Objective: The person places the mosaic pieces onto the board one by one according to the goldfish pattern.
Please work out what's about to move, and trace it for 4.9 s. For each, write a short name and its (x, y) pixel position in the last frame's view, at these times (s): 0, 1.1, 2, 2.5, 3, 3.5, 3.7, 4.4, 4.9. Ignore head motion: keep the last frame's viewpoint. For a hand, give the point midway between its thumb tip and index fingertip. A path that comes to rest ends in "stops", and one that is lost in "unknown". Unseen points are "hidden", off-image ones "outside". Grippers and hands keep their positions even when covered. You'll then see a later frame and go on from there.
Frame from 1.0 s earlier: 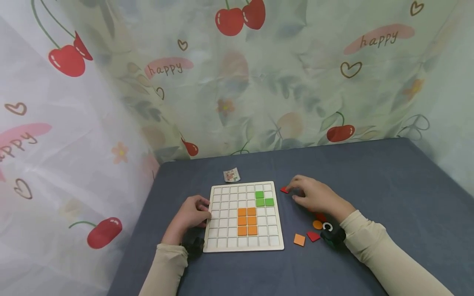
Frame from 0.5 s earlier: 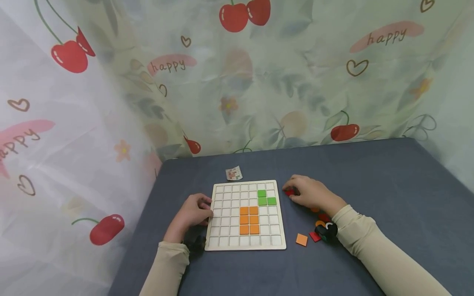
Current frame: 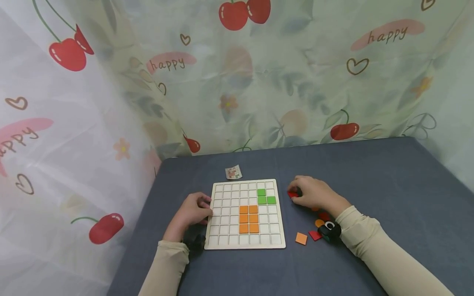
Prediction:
red quarter-circle tile: (293, 194) (269, 220) (264, 230) stops
right hand: (287, 194) (268, 216) (267, 228) (265, 226) (267, 222) (290, 205) (303, 200) (320, 206) (318, 213)

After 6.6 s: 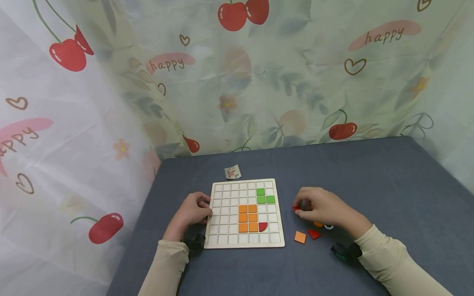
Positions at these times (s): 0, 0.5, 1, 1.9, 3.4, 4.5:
red quarter-circle tile: (296, 209) (249, 219) (232, 225) stops
black and white eye tile: (329, 225) (329, 225) (329, 225) (329, 225) (328, 224) (318, 220)
right hand: (294, 209) (248, 219) (232, 226) (235, 227) (320, 220) (312, 219)

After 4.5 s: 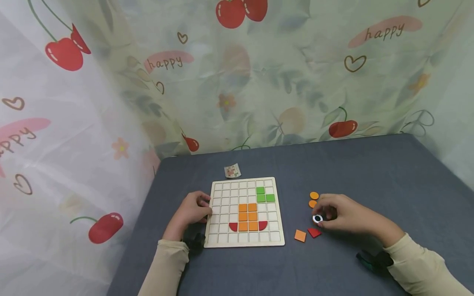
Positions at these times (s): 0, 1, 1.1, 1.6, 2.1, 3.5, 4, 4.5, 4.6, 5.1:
black and white eye tile: (318, 219) (237, 216) (235, 217) stops
orange square tile: (300, 235) hidden hidden hidden hidden (300, 235) (300, 236) (280, 221) (271, 217) (239, 209)
right hand: (311, 218) (236, 216) (234, 217) (232, 216) (235, 213) (297, 234) (297, 234) (278, 220) (271, 217) (238, 208)

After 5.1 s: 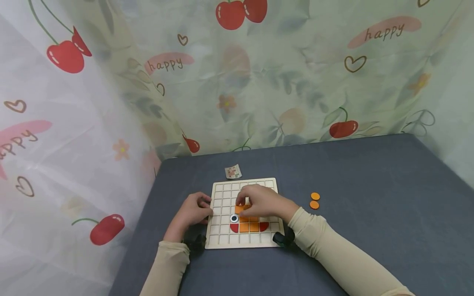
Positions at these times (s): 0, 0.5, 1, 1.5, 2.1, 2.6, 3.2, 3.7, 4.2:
red quarter-circle tile: (315, 234) (315, 234) (315, 234) (315, 234) (315, 234) (315, 234) (315, 233) (314, 234) (306, 229)
right hand: (239, 209) (232, 208) (234, 207) (234, 207) (256, 202) (296, 215) (312, 232) (311, 232) (302, 227)

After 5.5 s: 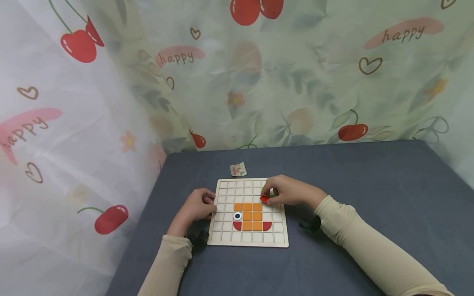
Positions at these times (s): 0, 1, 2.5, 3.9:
red quarter-circle tile: (264, 200) (239, 199) stops
right hand: (263, 199) (239, 198) (237, 199) (306, 195)

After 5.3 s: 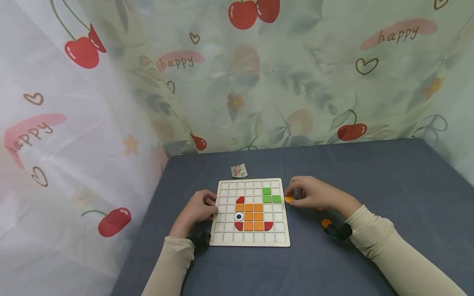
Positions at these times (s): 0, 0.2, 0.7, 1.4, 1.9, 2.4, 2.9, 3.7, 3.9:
orange round tile: (289, 199) (269, 204) (234, 221) (228, 225) stops
right hand: (286, 199) (267, 204) (234, 219) (227, 224) (228, 224) (239, 218) (279, 210) (316, 219) (318, 221)

